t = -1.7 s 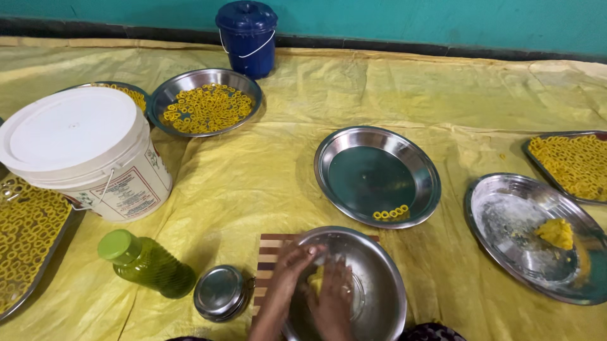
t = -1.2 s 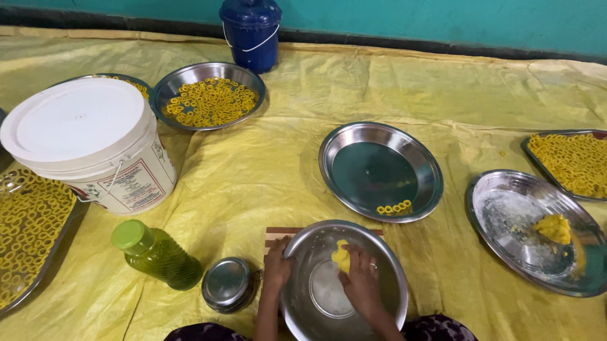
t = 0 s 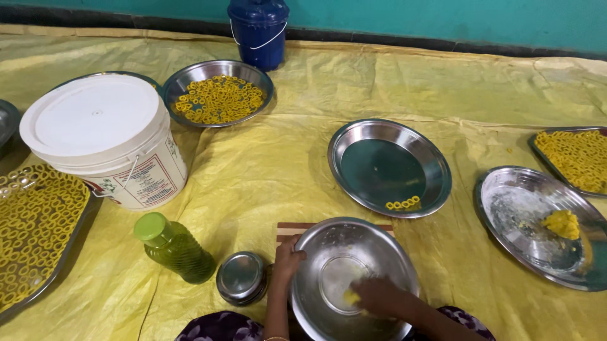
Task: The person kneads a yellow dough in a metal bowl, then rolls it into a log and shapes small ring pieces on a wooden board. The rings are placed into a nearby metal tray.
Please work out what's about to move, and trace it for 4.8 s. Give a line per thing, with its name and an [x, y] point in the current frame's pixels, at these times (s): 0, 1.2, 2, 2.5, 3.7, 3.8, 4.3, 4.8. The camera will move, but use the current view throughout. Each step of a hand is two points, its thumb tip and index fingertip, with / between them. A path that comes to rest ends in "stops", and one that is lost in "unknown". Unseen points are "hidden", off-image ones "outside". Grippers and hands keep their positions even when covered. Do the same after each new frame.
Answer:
steel mixing bowl: [354, 280] [351, 279] [353, 276] [352, 277] [365, 286] [362, 288] [351, 291] [351, 291]
large yellow dough lump: [353, 296] [333, 256] [348, 280] [341, 312] [358, 317] [355, 299] [357, 293] [366, 281]
left hand: [303, 255]/[305, 237] [306, 256]/[309, 237] [303, 251]/[302, 232] [303, 252]/[304, 231] [321, 252]/[317, 225] [329, 246]/[319, 219] [373, 302]/[341, 254] [373, 310]/[343, 261]
right hand: [355, 304]/[351, 287] [335, 266]/[338, 250] [353, 314]/[340, 299] [340, 291]/[340, 269] [346, 301]/[347, 284] [357, 278]/[357, 271] [351, 260]/[348, 257] [398, 244]/[381, 245]

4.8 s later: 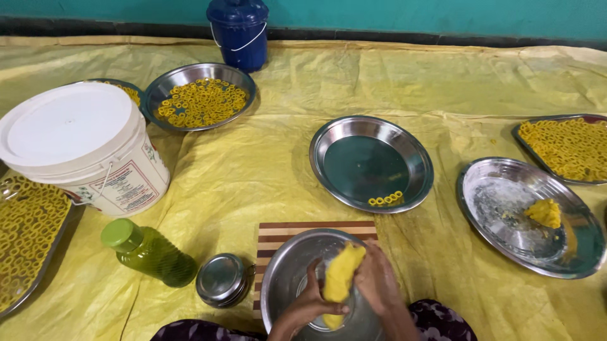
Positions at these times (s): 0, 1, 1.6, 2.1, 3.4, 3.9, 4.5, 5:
large yellow dough lump: [340, 280] [334, 290] [344, 280] [310, 268] [309, 283] [321, 283] [320, 277] [315, 268]
left hand: [347, 310]/[320, 261] [348, 304]/[331, 276] [340, 305]/[339, 288] [304, 267]/[307, 259] [296, 259]/[294, 246] [299, 269]/[311, 267] [291, 263]/[302, 263] [316, 260]/[313, 252]
right hand: [370, 242]/[354, 244] [346, 255]/[327, 256] [378, 236]/[342, 248] [319, 275]/[330, 241] [343, 266]/[320, 264] [321, 276]/[322, 269] [323, 259]/[323, 260] [304, 276]/[326, 247]

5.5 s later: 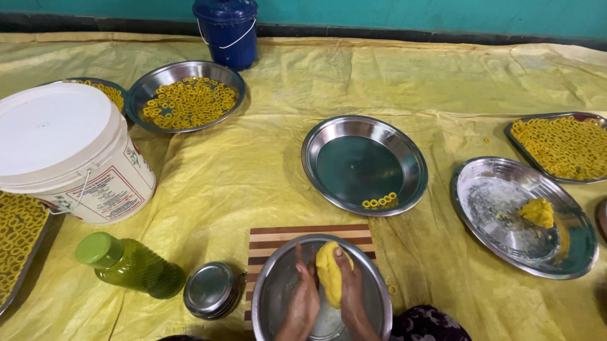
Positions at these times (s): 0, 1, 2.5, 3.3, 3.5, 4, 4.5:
large yellow dough lump: [331, 273] [335, 280] [338, 285] [339, 286] [333, 276] [337, 290] [337, 299]
left hand: [301, 269]/[296, 245] [346, 306]/[299, 248] [351, 310]/[309, 263] [349, 316]/[324, 270] [338, 303]/[302, 259] [349, 315]/[329, 276] [355, 320]/[341, 279]
right hand: [336, 256]/[329, 259] [335, 259]/[334, 255] [332, 256]/[332, 253] [348, 251]/[334, 259] [370, 248]/[342, 244] [331, 255]/[330, 264] [335, 261]/[328, 264]

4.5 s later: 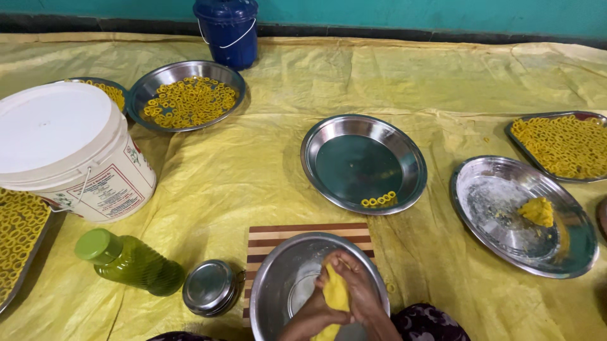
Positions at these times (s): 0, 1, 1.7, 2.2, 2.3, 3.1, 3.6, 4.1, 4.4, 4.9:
steel mixing bowl: [320, 295] [320, 295] [320, 295] [320, 295] [320, 295] [320, 295] [320, 295] [330, 295] [384, 278] [434, 256]
large yellow dough lump: [334, 298] [335, 299] [331, 276] [338, 299] [340, 300] [303, 279] [304, 280] [422, 245] stops
left hand: [352, 319]/[338, 278] [346, 326]/[334, 291] [339, 324]/[329, 288] [352, 322]/[320, 266] [352, 323]/[327, 267] [322, 299]/[313, 269] [324, 305]/[316, 271] [272, 283]/[262, 283] [327, 272]/[323, 256] [357, 246]/[349, 244]
right hand: [332, 260]/[325, 262] [342, 247]/[341, 263] [338, 250]/[321, 269] [356, 263]/[329, 259] [343, 264]/[329, 272] [337, 286]/[338, 264] [347, 282]/[340, 271] [359, 267]/[360, 261] [407, 251]/[409, 243] [452, 258]/[459, 252]

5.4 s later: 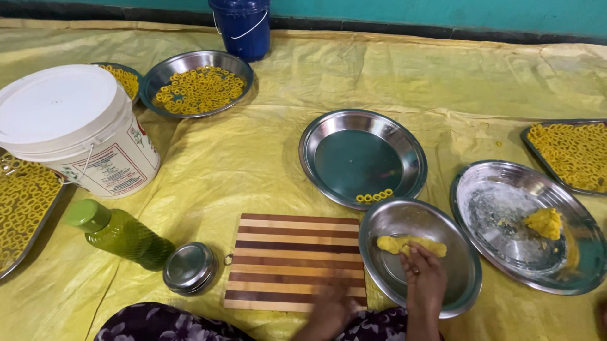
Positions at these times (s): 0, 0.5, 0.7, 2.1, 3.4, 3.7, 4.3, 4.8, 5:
small yellow dough piece: [406, 250] [307, 272] [306, 275] hidden hidden hidden hidden [305, 249] [305, 249]
left hand: [355, 300]/[350, 279] [252, 253]/[248, 235] [237, 238]/[232, 232] [258, 267]/[259, 262] [265, 272]/[266, 266] [260, 267]/[260, 262] stops
right hand: [415, 252]/[412, 246] [312, 269]/[309, 265] [309, 270]/[306, 266] [281, 230]/[293, 205] [263, 267]/[266, 240] [270, 237]/[276, 212] [270, 238]/[275, 213] [282, 208]/[287, 185] [285, 208]/[290, 186]

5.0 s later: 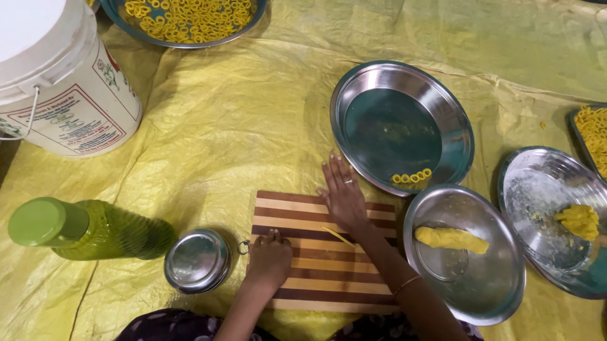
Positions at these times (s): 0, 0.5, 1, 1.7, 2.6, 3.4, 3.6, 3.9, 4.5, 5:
small yellow dough piece: [338, 237] [321, 235] [328, 236] [337, 237] hidden hidden [330, 236] [328, 239] [325, 246] [325, 249]
left hand: [282, 253]/[281, 241] [283, 251]/[282, 241] [284, 252]/[283, 241] [283, 254]/[283, 243] [285, 251]/[285, 244] [283, 250]/[285, 241] [283, 252]/[283, 243] [285, 250]/[288, 244] [299, 230]/[296, 230] [292, 232]/[290, 231]
right hand: [319, 189]/[327, 161] [307, 203]/[317, 174] [302, 210]/[314, 182] [315, 196]/[318, 167] [299, 234]/[300, 201] [298, 222]/[307, 192] [315, 191]/[324, 165] [291, 244]/[295, 210] [345, 266]/[356, 270] [341, 265]/[345, 251]

